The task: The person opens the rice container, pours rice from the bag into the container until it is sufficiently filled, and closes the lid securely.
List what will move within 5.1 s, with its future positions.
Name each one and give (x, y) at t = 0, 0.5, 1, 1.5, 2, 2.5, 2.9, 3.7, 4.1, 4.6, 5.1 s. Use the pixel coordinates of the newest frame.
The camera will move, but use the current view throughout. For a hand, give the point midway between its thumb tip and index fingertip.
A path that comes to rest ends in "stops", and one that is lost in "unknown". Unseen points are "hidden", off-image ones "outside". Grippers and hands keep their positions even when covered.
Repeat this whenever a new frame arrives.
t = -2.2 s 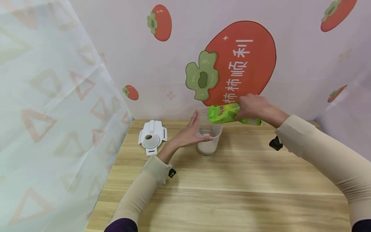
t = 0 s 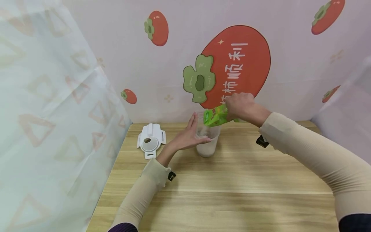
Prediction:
green rice bag: (225, 113) (224, 114) (222, 112) (221, 112) (220, 111) (219, 111) stops
right hand: (231, 114) (229, 112) (228, 111) (228, 110) (226, 110) (225, 108) (225, 107) (224, 106) stops

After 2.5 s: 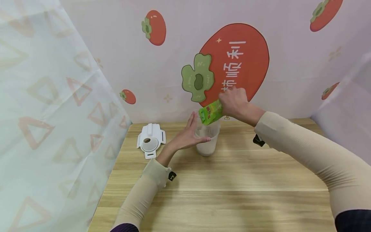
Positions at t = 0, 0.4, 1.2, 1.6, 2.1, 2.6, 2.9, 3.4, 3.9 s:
right hand: (224, 107) (224, 106) (223, 104) (221, 105) (220, 106) (220, 105) (219, 105) (218, 104) (217, 102)

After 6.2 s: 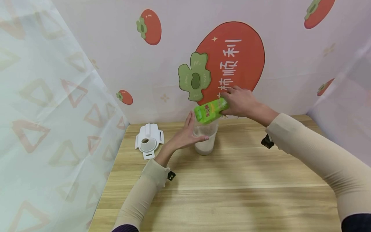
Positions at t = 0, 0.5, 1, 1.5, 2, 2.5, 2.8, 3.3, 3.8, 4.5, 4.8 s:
green rice bag: (219, 108) (221, 108) (222, 108) (220, 105) (219, 104) (222, 105) (223, 107) (225, 108) (228, 109) (237, 110) (244, 112)
right hand: (222, 105) (223, 105) (224, 105) (223, 102) (223, 100) (225, 101) (227, 103) (228, 106) (229, 107) (238, 108) (246, 112)

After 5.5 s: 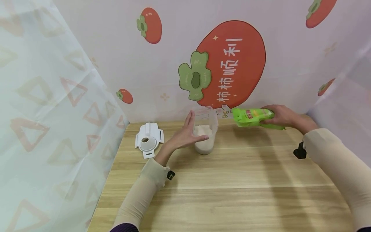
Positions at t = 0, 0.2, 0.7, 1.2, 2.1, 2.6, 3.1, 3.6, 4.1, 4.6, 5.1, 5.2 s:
green rice bag: (259, 118) (262, 120) (268, 124) (270, 128) (274, 130) stops
right hand: (262, 117) (266, 119) (272, 123) (276, 127) (282, 129) (280, 130) (277, 128) (276, 125) (270, 122) (261, 123) (251, 124) (248, 124)

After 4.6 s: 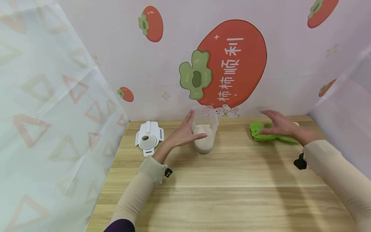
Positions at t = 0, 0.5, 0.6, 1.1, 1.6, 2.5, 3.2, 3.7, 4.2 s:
left hand: (200, 122) (192, 118) (189, 118) (172, 115) (157, 116) (146, 122) (147, 125) stops
right hand: (262, 123) (251, 123) (248, 124) (236, 126) (227, 129) (219, 130) (214, 130) (212, 129) (210, 128)

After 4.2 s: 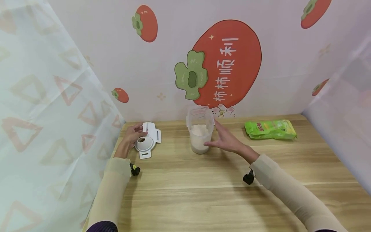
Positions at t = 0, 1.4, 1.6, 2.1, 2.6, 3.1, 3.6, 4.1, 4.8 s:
white container lid with spout: (147, 139) (149, 138) (151, 136) (156, 132) (162, 125) (172, 119) (183, 116) (194, 116) (202, 118)
left hand: (144, 128) (146, 126) (147, 124) (152, 120) (157, 111) (167, 106) (179, 102) (190, 102) (201, 105)

